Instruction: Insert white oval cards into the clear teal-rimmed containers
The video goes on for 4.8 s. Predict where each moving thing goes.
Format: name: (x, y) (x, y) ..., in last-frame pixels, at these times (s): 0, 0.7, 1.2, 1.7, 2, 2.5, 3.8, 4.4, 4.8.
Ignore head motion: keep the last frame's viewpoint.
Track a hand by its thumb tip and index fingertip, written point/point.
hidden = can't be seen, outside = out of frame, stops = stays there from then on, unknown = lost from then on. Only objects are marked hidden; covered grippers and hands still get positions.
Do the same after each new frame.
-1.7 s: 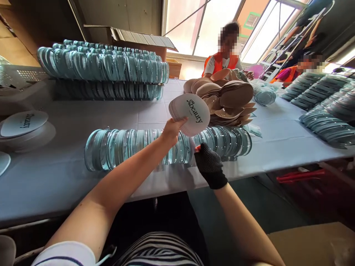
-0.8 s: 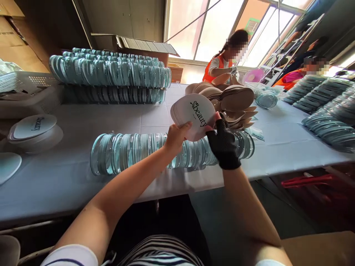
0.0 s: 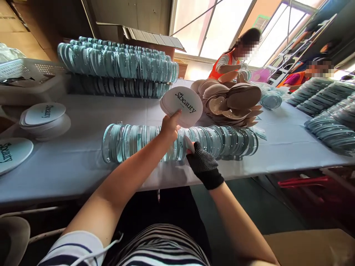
stack of white oval cards: (182, 106) (180, 108) (184, 108) (162, 106) (162, 108) (161, 111) (165, 106) (150, 106) (151, 106)
white oval card: hidden hidden (188, 108) (191, 165) (173, 147) hidden hidden hidden hidden
white oval card: hidden hidden hidden hidden hidden hidden (169, 106) (170, 156) (166, 152)
left hand: (182, 110)/(178, 104) (180, 110)/(175, 105) (186, 113)/(184, 112) (162, 107)/(158, 102) (165, 111)/(162, 107) (167, 113)/(162, 108) (169, 112)/(167, 111) (151, 108)/(147, 102) (151, 109)/(147, 102)
right hand: (193, 153)/(193, 149) (188, 156)/(183, 156) (199, 119)/(205, 105) (203, 170)/(203, 159) (178, 157)/(178, 149) (175, 150)/(174, 152) (182, 119)/(184, 106) (175, 163)/(177, 155) (171, 152)/(173, 153)

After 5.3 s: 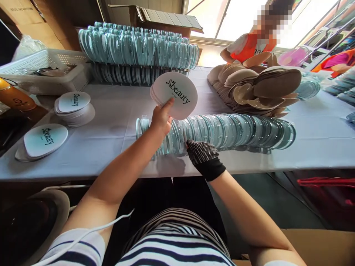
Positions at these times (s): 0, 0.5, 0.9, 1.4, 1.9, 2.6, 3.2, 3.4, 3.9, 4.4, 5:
stack of white oval cards: (175, 95) (175, 96) (183, 94) (164, 88) (161, 96) (158, 96) (161, 97) (157, 96) (149, 94) (147, 97) (150, 96)
white oval card: hidden hidden (186, 94) (204, 146) (176, 147) hidden hidden hidden hidden hidden hidden
white oval card: hidden hidden hidden hidden hidden hidden (165, 96) (182, 90) (159, 146) (164, 149) hidden
left hand: (176, 96)/(169, 90) (176, 100)/(171, 93) (184, 100)/(179, 96) (167, 95)/(163, 87) (161, 96)/(156, 88) (159, 97)/(153, 89) (165, 99)/(163, 96) (163, 94)/(159, 88) (147, 97)/(144, 89) (144, 98)/(141, 91) (147, 100)/(143, 91)
right hand: (189, 144)/(188, 148) (187, 143)/(180, 138) (204, 108)/(211, 92) (214, 147)/(217, 129) (181, 145)/(184, 142) (172, 154)/(168, 145) (178, 110)/(181, 92) (193, 105)/(192, 97) (165, 156)/(163, 137) (172, 148)/(173, 150) (165, 148)/(165, 148)

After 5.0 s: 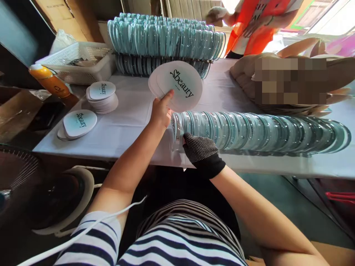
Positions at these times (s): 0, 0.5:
left hand: (173, 90)/(169, 81) (165, 87)/(165, 83)
right hand: (186, 140)/(185, 140) (180, 128)/(182, 138)

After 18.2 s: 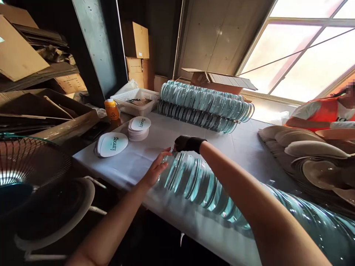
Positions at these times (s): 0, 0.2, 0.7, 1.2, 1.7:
row of clear teal-rimmed containers: (244, 205) (239, 201) (261, 218) (265, 214) (251, 207)
left hand: (168, 162)/(172, 154) (166, 161)/(171, 154) (167, 159)/(170, 154) (177, 163)/(181, 156) (181, 167)/(184, 159)
right hand: (173, 146)/(173, 146) (176, 152)/(174, 150) (161, 183)/(160, 183) (188, 160)/(190, 162) (191, 156)/(194, 158)

